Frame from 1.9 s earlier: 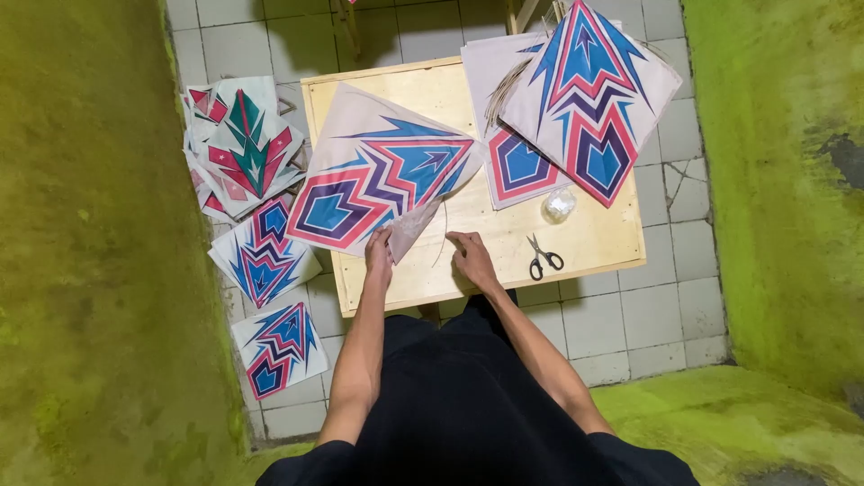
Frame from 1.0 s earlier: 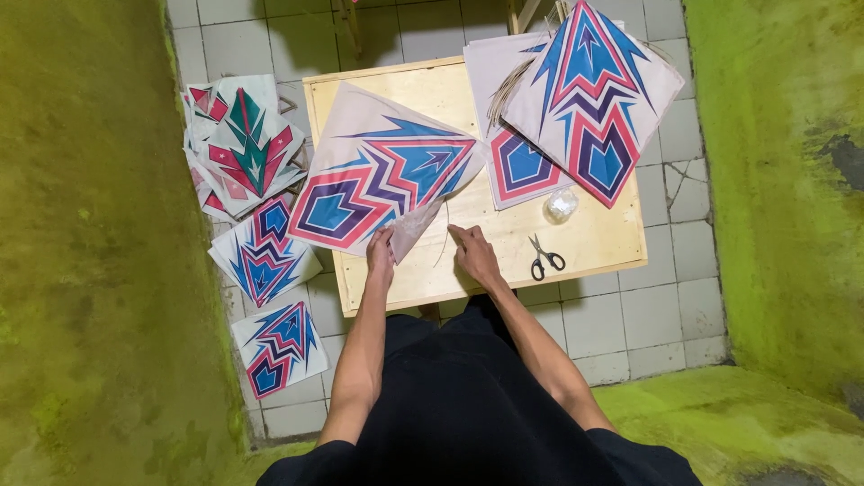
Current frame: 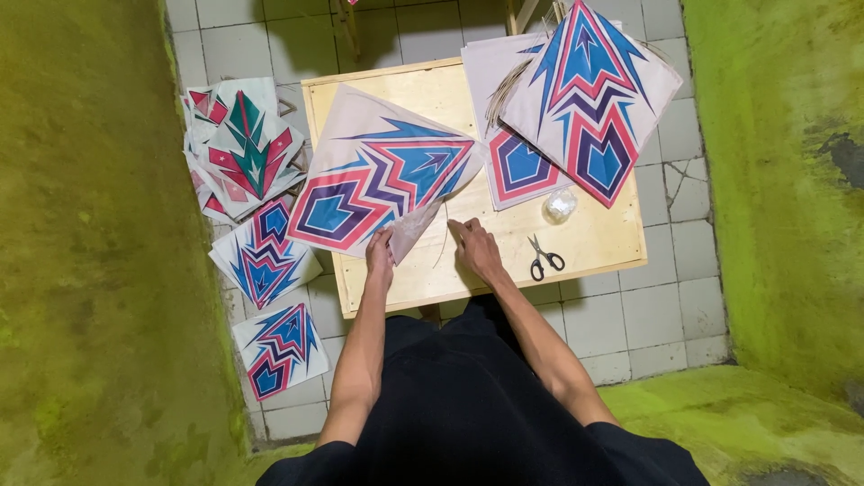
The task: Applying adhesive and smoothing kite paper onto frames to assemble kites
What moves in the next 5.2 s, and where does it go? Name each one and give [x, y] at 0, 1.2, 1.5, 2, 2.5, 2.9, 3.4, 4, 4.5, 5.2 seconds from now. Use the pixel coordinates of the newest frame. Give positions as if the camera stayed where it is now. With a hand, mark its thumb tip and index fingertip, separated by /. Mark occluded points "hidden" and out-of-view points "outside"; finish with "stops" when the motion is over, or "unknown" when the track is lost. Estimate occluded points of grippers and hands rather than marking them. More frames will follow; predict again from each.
right hand: [462, 241]/[447, 224] [461, 232]/[444, 216] [464, 232]/[447, 220] [464, 234]/[448, 225] [462, 230]/[447, 221] [458, 226]/[445, 216] [462, 257]/[447, 237] [458, 268]/[441, 250] [458, 265]/[447, 253] [558, 219]/[565, 203]

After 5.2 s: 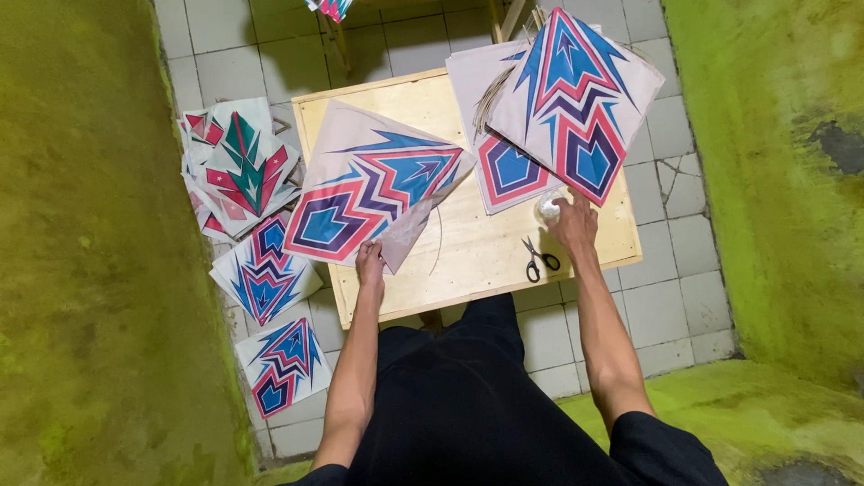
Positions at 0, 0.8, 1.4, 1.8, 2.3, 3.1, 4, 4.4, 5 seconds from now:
right hand: [548, 221]/[554, 205] [543, 219]/[545, 205] [552, 220]/[553, 207] [548, 216]/[547, 210] [545, 214]/[550, 203] [457, 273]/[442, 259] [450, 265]/[439, 256] [447, 261]/[438, 255] [451, 280]/[432, 267]

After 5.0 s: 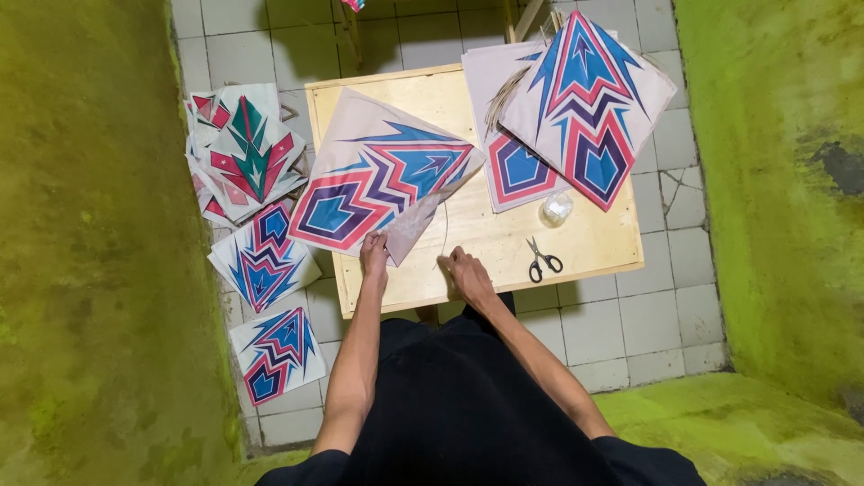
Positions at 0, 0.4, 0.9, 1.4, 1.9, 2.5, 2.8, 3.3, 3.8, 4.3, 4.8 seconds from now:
right hand: [454, 274]/[437, 261] [455, 269]/[440, 253] [452, 267]/[448, 246] [446, 271]/[440, 251] [450, 278]/[433, 263] [456, 281]/[440, 266] [457, 280]/[439, 262] [453, 279]/[440, 264] [452, 272]/[438, 257] [452, 275]/[441, 259] [449, 278]/[438, 266]

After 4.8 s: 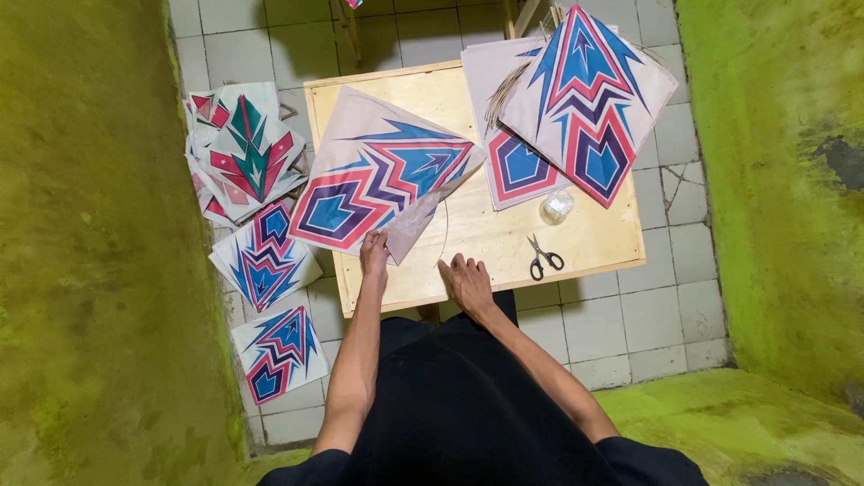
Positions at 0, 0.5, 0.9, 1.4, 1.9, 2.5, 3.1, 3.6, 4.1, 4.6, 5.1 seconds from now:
left hand: [385, 231]/[383, 230] [385, 230]/[384, 230] [385, 230]/[384, 230] [384, 230]/[383, 230] [385, 230]/[384, 230] [384, 231]/[383, 230] [390, 236]/[390, 234] [426, 242]/[432, 231] [446, 231]/[447, 207] [449, 222]/[449, 198] [451, 242]/[453, 217]
right hand: [451, 276]/[440, 264] [451, 277]/[438, 266] [451, 280]/[436, 269] [447, 283]/[435, 263] [452, 277]/[442, 259] [456, 274]/[442, 262] [474, 273]/[471, 247] [484, 269]/[485, 242] [479, 267]/[479, 238] [472, 248]/[473, 220] [476, 249]/[478, 217]

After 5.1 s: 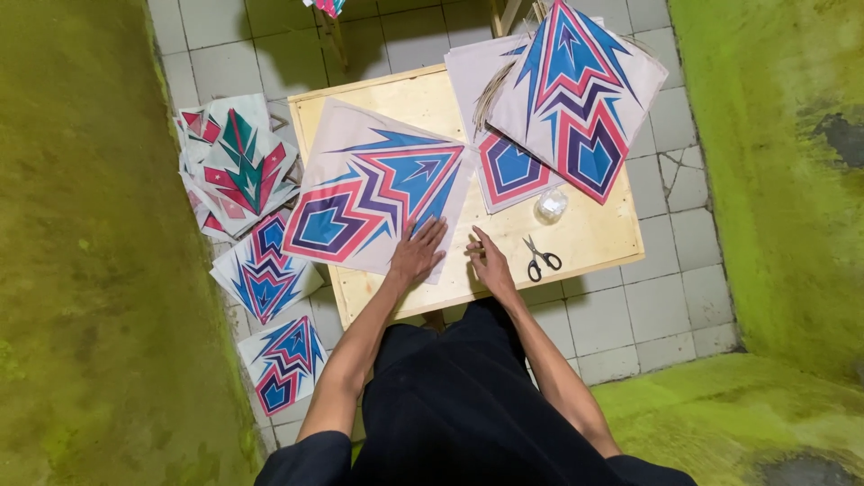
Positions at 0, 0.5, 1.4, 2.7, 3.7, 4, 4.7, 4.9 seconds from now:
left hand: [448, 252]/[448, 225] [443, 249]/[443, 222] [444, 262]/[446, 236] [442, 287]/[443, 261] [449, 282]/[445, 253] [450, 283]/[444, 253] [445, 298]/[439, 269] [445, 300]/[439, 271]
right hand: [473, 258]/[473, 225] [476, 267]/[475, 234] [471, 270]/[469, 237] [482, 283]/[480, 253] [477, 281]/[476, 249] [474, 275]/[471, 243] stops

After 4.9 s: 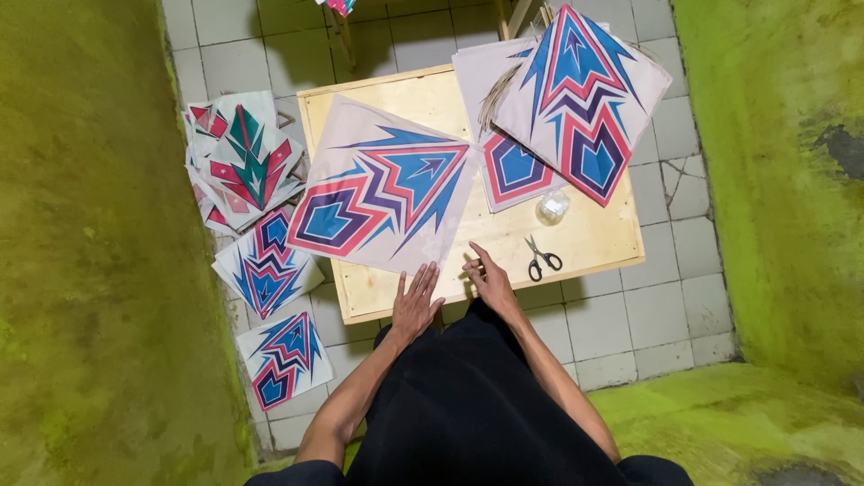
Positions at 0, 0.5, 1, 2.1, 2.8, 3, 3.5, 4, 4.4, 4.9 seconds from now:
left hand: [446, 297]/[440, 268] [455, 282]/[447, 252] [459, 240]/[448, 213] [439, 294]/[442, 266] [444, 281]/[445, 257] [444, 280]/[443, 257] [470, 257]/[474, 249] [543, 204]/[541, 200] [543, 209]/[545, 208] [548, 212]/[546, 212]
right hand: [473, 273]/[470, 241] [472, 270]/[470, 239] [475, 263]/[472, 230] [473, 274]/[472, 241] [485, 274]/[486, 260] [484, 269]/[493, 259] [548, 242]/[552, 221] [561, 239]/[567, 211] [559, 236]/[560, 210] [556, 234]/[562, 208]

